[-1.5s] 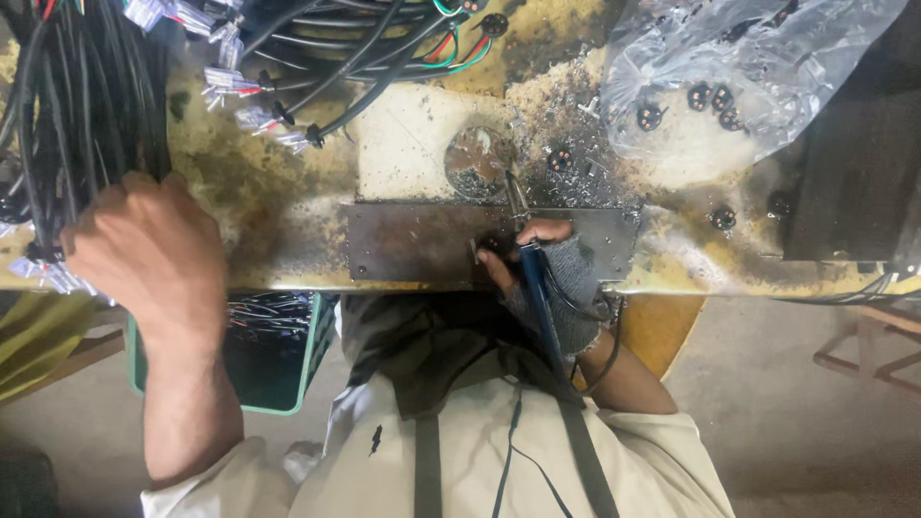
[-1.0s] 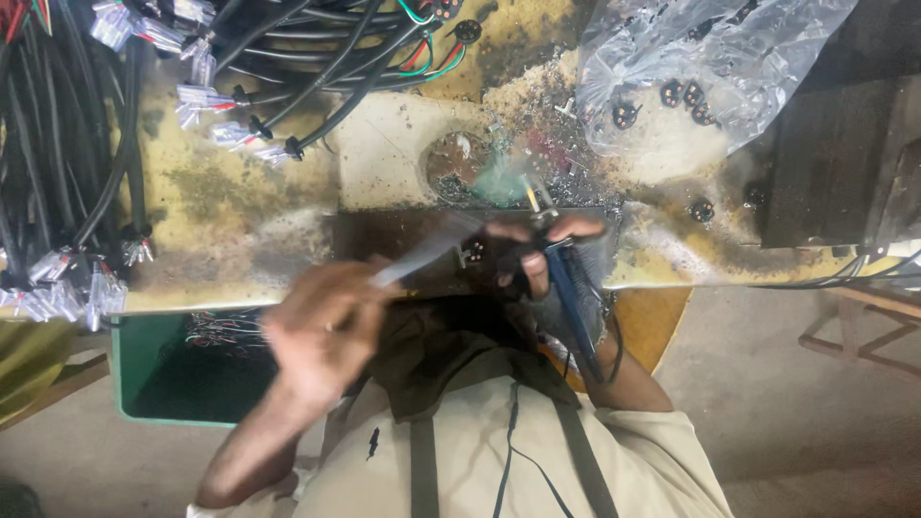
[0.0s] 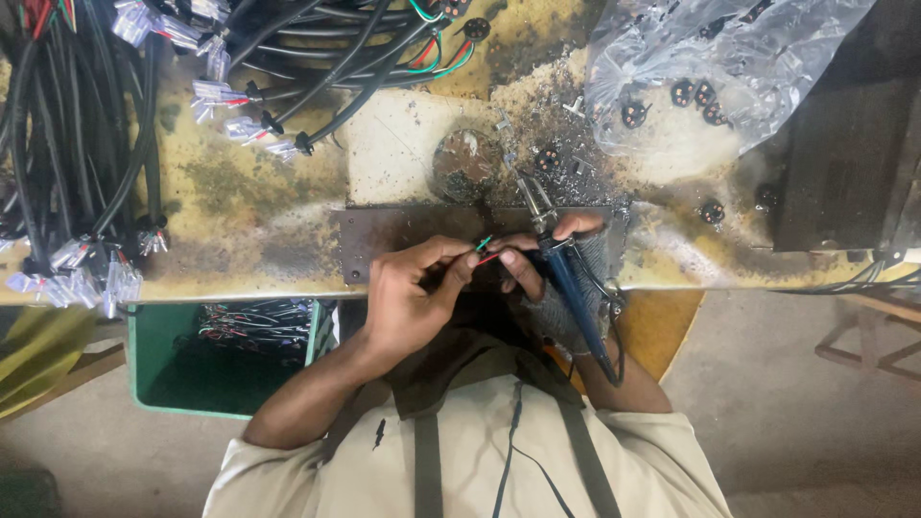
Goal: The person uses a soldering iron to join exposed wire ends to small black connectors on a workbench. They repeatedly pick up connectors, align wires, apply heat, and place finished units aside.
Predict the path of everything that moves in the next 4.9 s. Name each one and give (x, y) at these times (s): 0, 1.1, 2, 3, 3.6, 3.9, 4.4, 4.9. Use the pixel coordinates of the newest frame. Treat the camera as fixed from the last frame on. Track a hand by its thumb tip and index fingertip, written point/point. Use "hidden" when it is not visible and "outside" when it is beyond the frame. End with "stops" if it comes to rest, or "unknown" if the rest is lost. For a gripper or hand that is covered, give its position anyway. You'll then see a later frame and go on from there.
blue-handled soldering iron: (564, 276) (561, 279) (523, 294) (566, 298) (576, 329) (588, 330) stops
black cable with colored wire ends: (463, 256) (457, 277) (438, 192) (461, 263) (473, 253) stops
left hand: (470, 258)/(468, 251) (474, 271)/(465, 265) (450, 202)/(435, 197) (483, 262)/(474, 259) (491, 261)/(472, 254) stops
right hand: (509, 253)/(547, 234) (503, 267)/(552, 238) (497, 277)/(516, 258) (527, 273)/(569, 243) (545, 293)/(562, 288) (553, 288)/(571, 282) (556, 298)/(568, 292) (557, 302)/(574, 292)

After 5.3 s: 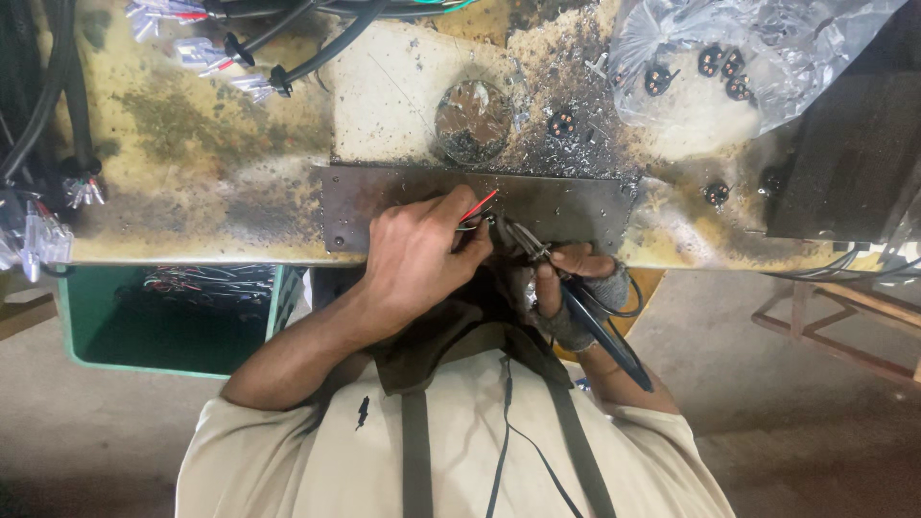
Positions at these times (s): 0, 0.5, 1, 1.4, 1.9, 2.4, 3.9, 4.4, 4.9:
blue-handled soldering iron: (573, 299) (530, 295) (532, 252) (541, 256) (552, 254) (545, 256) (511, 264) (536, 272) (540, 313)
black cable with colored wire ends: (465, 217) (466, 215) (461, 215) (472, 222) (475, 239) (466, 226) (431, 236) (442, 230) (448, 230)
left hand: (482, 227)/(465, 214) (483, 225)/(466, 214) (478, 239)/(460, 214) (470, 224)/(470, 211) (464, 246)/(468, 233) (453, 218)/(452, 217) (446, 240)/(441, 232) (456, 231)/(449, 221) (464, 236)/(452, 229)
right hand: (540, 263)/(557, 253) (511, 282)/(495, 269) (481, 212)/(513, 211) (486, 230)/(535, 215) (485, 228)/(541, 209) (482, 228)/(523, 215) (476, 243)/(490, 232) (499, 250)/(538, 218) (515, 265)/(524, 274)

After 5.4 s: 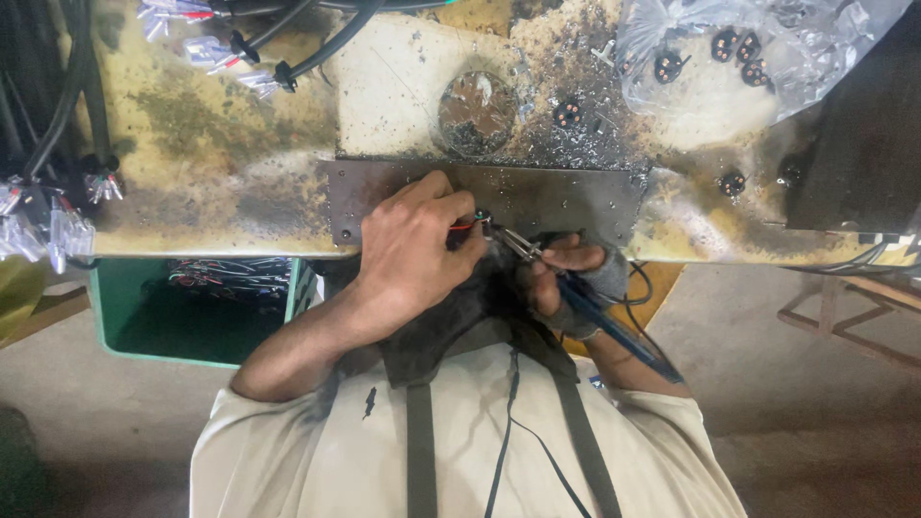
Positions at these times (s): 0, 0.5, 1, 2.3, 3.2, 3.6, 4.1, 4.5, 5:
blue-handled soldering iron: (578, 299) (573, 307) (575, 305) (582, 261) (604, 237) (559, 250) (563, 242) (552, 255) (611, 250)
black cable with colored wire ends: (459, 226) (458, 225) (459, 225) (465, 223) (484, 229) (482, 221) hidden hidden hidden
small round black connector: (668, 66) (668, 66) (668, 66) hidden (542, 203) (517, 217) (499, 210) stops
left hand: (480, 234)/(466, 223) (476, 228)/(464, 221) (476, 231)/(465, 218) (482, 224)/(470, 212) (491, 234)/(480, 227) (487, 233)/(477, 225) (293, 51)/outside (77, 187)/(59, 178) (456, 300)/(446, 287)
right hand: (542, 273)/(557, 267) (538, 269)/(554, 261) (533, 269)/(551, 263) (559, 217)/(575, 222) (536, 207)/(595, 178) (512, 223)/(556, 210) (512, 209)/(553, 198) (498, 227)/(550, 214) (566, 209)/(611, 200)

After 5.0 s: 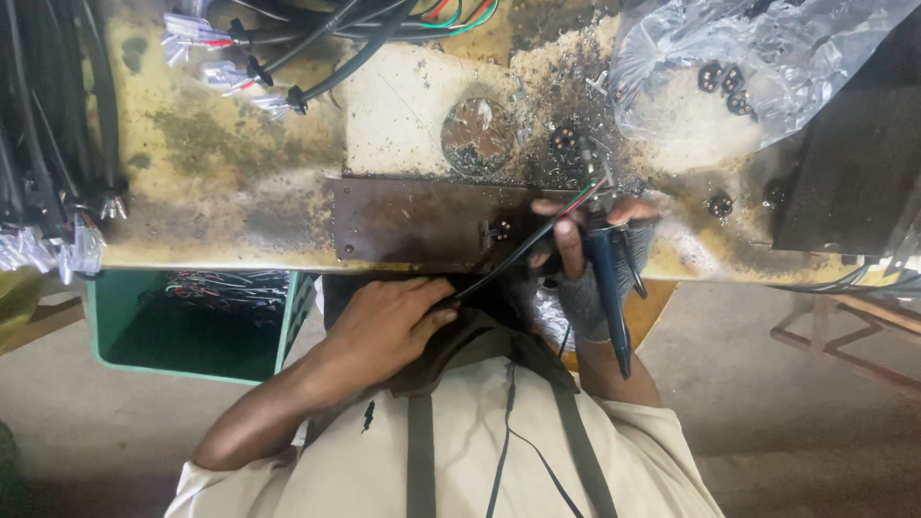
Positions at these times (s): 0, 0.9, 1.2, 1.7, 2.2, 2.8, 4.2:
blue-handled soldering iron: (604, 266) (573, 269) (581, 266) (585, 274) (549, 285) (587, 320) (590, 335)
black cable with colored wire ends: (489, 276) (491, 233) (499, 253) (492, 254) (452, 170) (471, 252) (479, 245)
left hand: (453, 313)/(443, 301) (481, 241)/(483, 223) (489, 267)/(486, 253) (496, 256)/(491, 246) (465, 180)/(446, 177) (489, 254)/(477, 249) (491, 260)/(474, 252)
right hand: (561, 226)/(605, 218) (516, 239)/(551, 228) (516, 248)/(574, 227) (523, 242)/(584, 232) (503, 256)/(543, 241) (554, 281)/(581, 272) (556, 290)/(570, 284)

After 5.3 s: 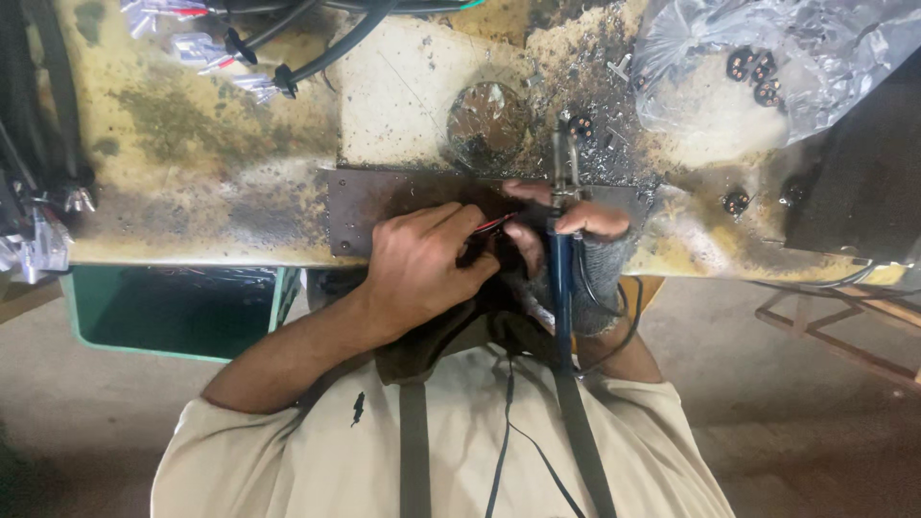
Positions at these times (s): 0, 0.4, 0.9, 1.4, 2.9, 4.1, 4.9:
blue-handled soldering iron: (561, 253) (571, 269) (549, 308) (554, 276) (541, 272) (537, 286) (558, 316)
black cable with colored wire ends: (481, 229) (482, 234) (472, 243) (499, 230) (411, 169) (455, 235) (333, 270)
small round black connector: (500, 230) (500, 230) (500, 230) (497, 213) (455, 179) (472, 224) (479, 224)
left hand: (490, 252)/(474, 230) (491, 249)/(476, 229) (480, 252)/(477, 222) (490, 232)/(488, 219) (426, 147)/(415, 156) (464, 229)/(449, 231) (477, 235)/(468, 233)
right hand: (522, 232)/(561, 223) (514, 229)/(532, 223) (558, 293)/(483, 260) (519, 221)/(543, 226) (478, 237)/(493, 236) (506, 247)/(520, 218) (533, 280)/(547, 280)

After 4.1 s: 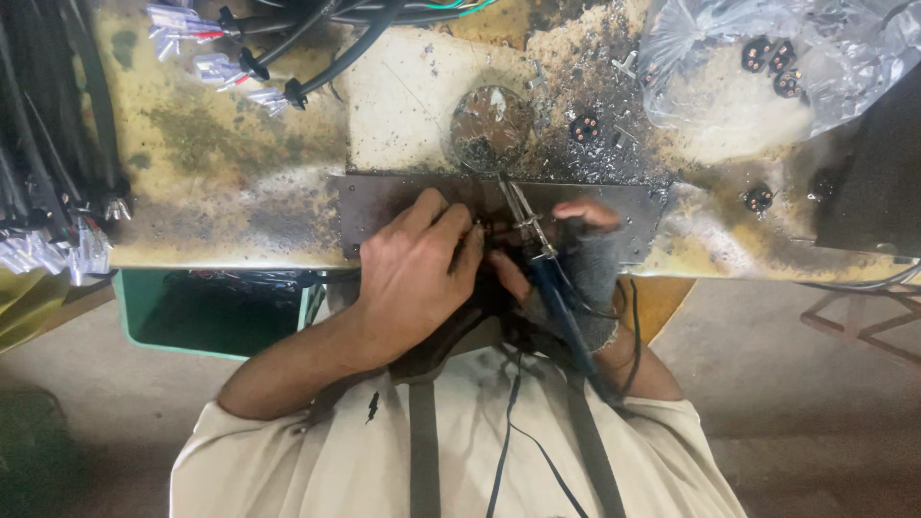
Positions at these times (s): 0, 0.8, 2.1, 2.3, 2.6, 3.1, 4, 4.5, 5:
blue-handled soldering iron: (553, 288) (575, 319) (577, 325) (577, 326) (602, 313) (597, 315) (861, 62) (779, 106) (686, 196)
black cable with colored wire ends: (468, 237) (351, 273) stops
small round black connector: (481, 226) (498, 225) stops
clear plastic bag: (779, 55) (779, 55) (779, 55) (779, 55) (779, 55) (779, 55) (793, 12) (824, 16) (831, 16)
left hand: (476, 231)/(462, 233) (490, 237)/(480, 235) stops
right hand: (520, 249)/(535, 220) (550, 282)/(563, 282) (553, 279)/(571, 278) (551, 283)/(566, 279) (566, 275)/(578, 269) (567, 274)/(585, 268) outside (736, 40)/(763, 27) (631, 158)/(679, 155)

